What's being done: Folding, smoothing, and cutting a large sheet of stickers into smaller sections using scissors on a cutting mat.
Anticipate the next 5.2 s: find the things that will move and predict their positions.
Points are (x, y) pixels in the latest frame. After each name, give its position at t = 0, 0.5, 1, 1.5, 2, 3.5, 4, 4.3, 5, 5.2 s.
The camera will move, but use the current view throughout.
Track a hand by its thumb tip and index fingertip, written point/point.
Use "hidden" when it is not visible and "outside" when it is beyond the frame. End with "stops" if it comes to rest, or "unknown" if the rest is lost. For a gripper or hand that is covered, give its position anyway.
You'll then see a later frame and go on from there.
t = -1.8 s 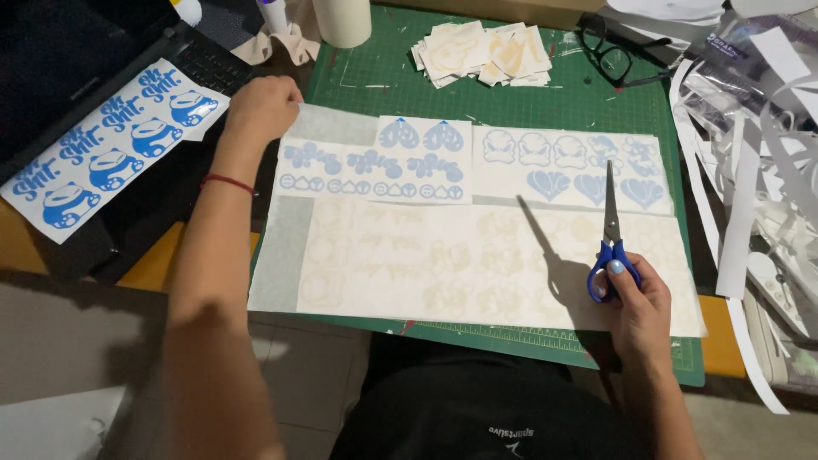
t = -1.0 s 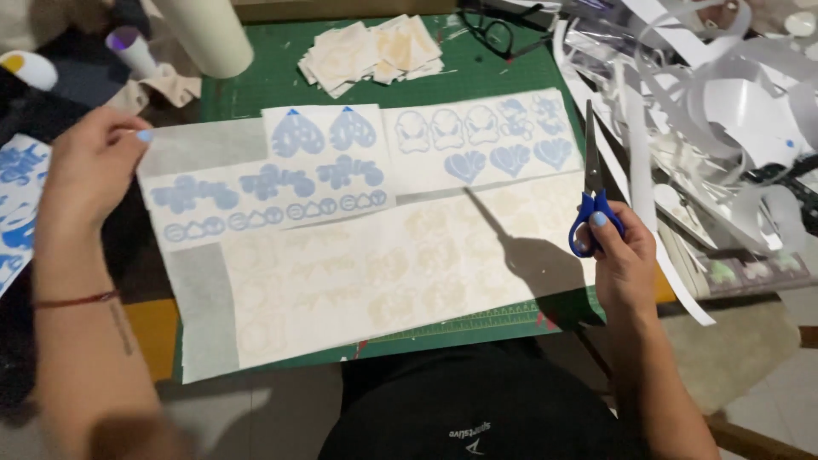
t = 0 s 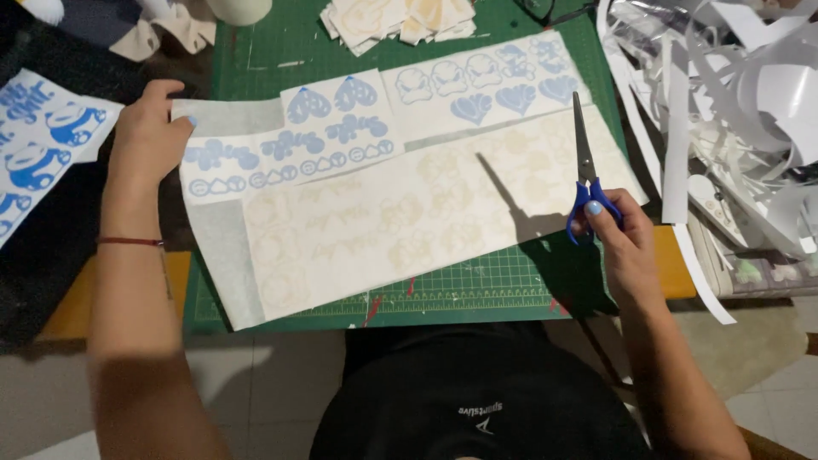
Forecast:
blue-handled scissors: (588, 184) (556, 231) (552, 287) (566, 348) (510, 328) (492, 324) stops
large sheet of blue and cream stickers: (403, 179) (402, 178) (402, 201) (393, 203) (401, 202) (397, 203) stops
left hand: (182, 116)/(178, 85) (360, 288)/(359, 230) (389, 308)/(402, 283) (379, 322)/(402, 301) (412, 318)/(426, 302) (446, 315)/(450, 303) stops
right hand: (590, 207)/(585, 210) (598, 235)/(563, 238) (573, 317)/(546, 293) (598, 380)/(567, 352) (515, 356)/(507, 361) (491, 348)/(489, 364) (497, 361)/(500, 371) (497, 356)/(496, 367) stops

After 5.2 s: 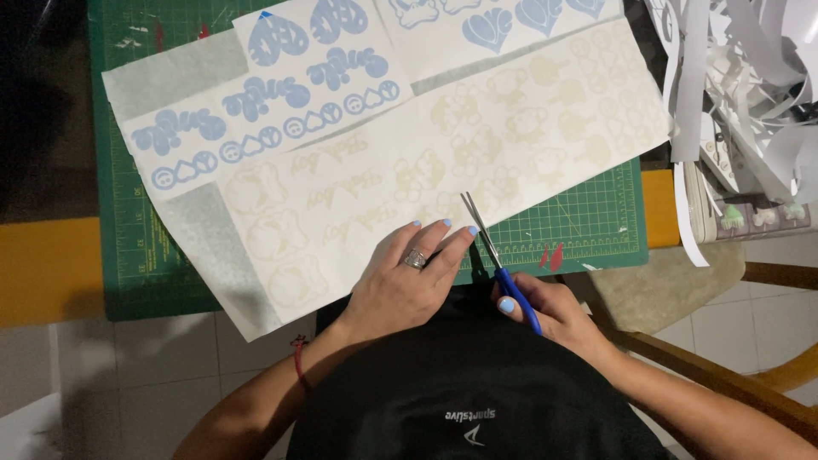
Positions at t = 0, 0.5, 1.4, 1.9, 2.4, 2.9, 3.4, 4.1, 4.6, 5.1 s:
blue-handled scissors: (500, 268) (500, 268) (499, 253) (500, 250) (498, 245) (503, 241) (493, 235) (488, 233) (485, 223) (487, 216)
right hand: (502, 297)/(497, 307) (499, 299)/(494, 305) (500, 281)/(494, 294) (505, 277)/(490, 287) (498, 274)/(497, 290) (503, 270)/(504, 279) (488, 260)/(485, 275) (486, 263)/(486, 281) (474, 248)/(472, 266) (482, 245)/(483, 259)

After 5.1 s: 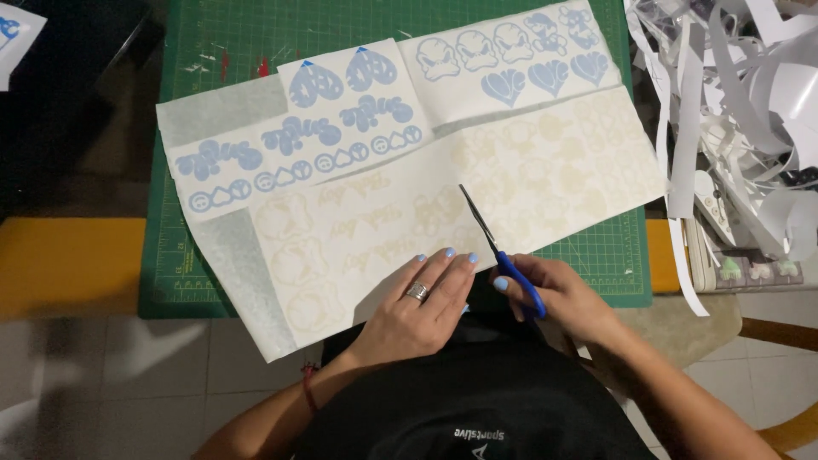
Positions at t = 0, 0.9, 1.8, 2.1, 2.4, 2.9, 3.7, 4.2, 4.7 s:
blue-handled scissors: (498, 253) (486, 231) (476, 212) (473, 206) (471, 206) (477, 215) (456, 184) (454, 176) (447, 165)
left hand: (465, 296)/(475, 273) (462, 294)/(474, 272) (465, 294)/(472, 275) (465, 291)/(471, 276) (463, 293)/(472, 279) (452, 284)/(456, 271) (452, 297)/(462, 278) (456, 300)/(462, 285) (455, 308)/(462, 290)
right hand: (493, 281)/(493, 294) (486, 257)/(481, 268) (480, 243)/(461, 234) (480, 240)/(462, 235) (478, 237)/(464, 238) (475, 238)/(469, 253) (456, 207)/(444, 211) (452, 200)/(444, 208) (446, 188)/(444, 199)

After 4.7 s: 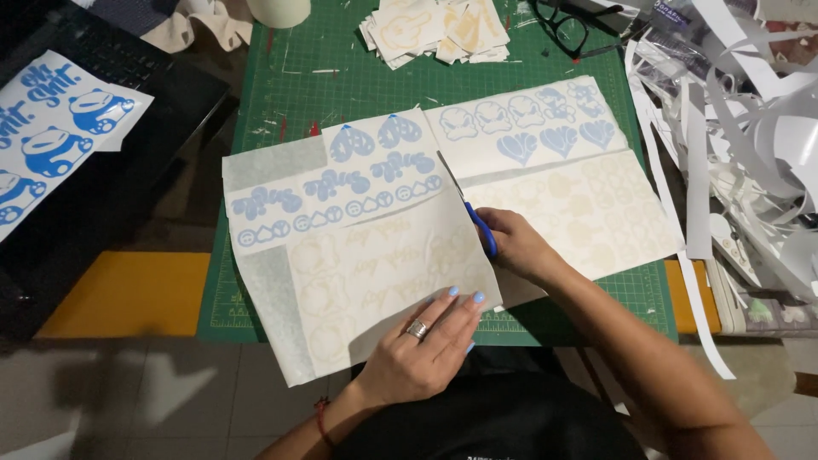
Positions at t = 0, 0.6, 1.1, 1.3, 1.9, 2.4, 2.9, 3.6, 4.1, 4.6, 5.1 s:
blue-handled scissors: (468, 207) (460, 192) (451, 175) (451, 174) (450, 165) (443, 155) (440, 153) (486, 155) (492, 152) (566, 201) (607, 209)
large sheet of blue and cream stickers: (437, 218) (439, 221) (432, 219) (431, 220) (423, 218) (419, 221) (384, 235) (335, 240) (381, 222) (417, 225) (383, 234)
left hand: (473, 330)/(479, 314) (477, 344)/(479, 317) (476, 346)/(478, 319) (476, 349)/(477, 318) (460, 334)/(468, 311) (466, 345)/(470, 318) (470, 350)/(471, 319) (421, 329)/(426, 300) (449, 366)/(454, 350) (367, 330)/(413, 363) (318, 307)/(320, 288)
right hand: (467, 226)/(465, 237) (465, 214)/(458, 223) (446, 187)/(444, 202) (449, 192)/(447, 204) (449, 185)/(465, 209) (431, 167)/(449, 187) (429, 162)/(444, 181) (472, 170)/(471, 185) (470, 187)/(483, 172) (511, 226)/(530, 207) (566, 228)/(567, 214)

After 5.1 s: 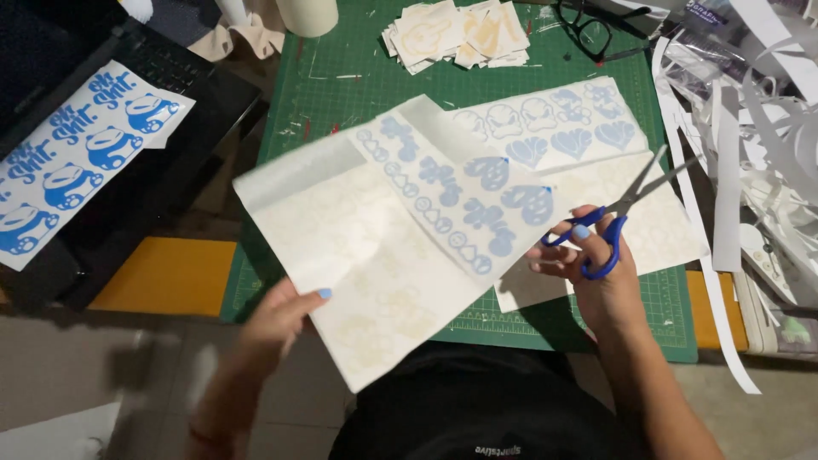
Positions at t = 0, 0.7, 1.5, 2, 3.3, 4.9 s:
blue-handled scissors: (616, 212) (554, 274) (534, 98) (489, 79) outside (482, 197)
large sheet of blue and cream stickers: (394, 230) (350, 180) (317, 126) (269, 125) (393, 39) hidden
left hand: (328, 296)/(332, 278) (272, 142)/(289, 134) (265, 50)/(278, 49) (223, 47)/(252, 45) (267, 69)/(226, 123) unknown
right hand: (573, 231)/(576, 216) (538, 319)/(532, 306) (490, 135)/(517, 91) (458, 125)/(479, 86) outside (464, 243)/(460, 198)

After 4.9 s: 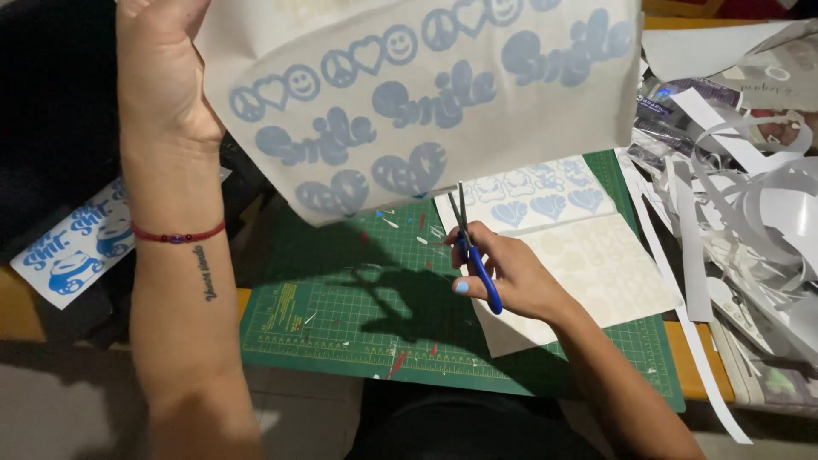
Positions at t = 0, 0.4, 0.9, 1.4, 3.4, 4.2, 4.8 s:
blue-handled scissors: (468, 245) (472, 238) (476, 232) (486, 230) (484, 258) (493, 239) (498, 230)
large sheet of blue and cream stickers: hidden (409, 93) (412, 90) (418, 87) (460, 80) (437, 96) (438, 99)
right hand: (452, 282)/(451, 248) (455, 276)/(451, 244) (459, 272)/(460, 245) (464, 267)/(479, 255) (462, 279)/(461, 245) (467, 263)/(473, 248) (474, 255)/(480, 250)

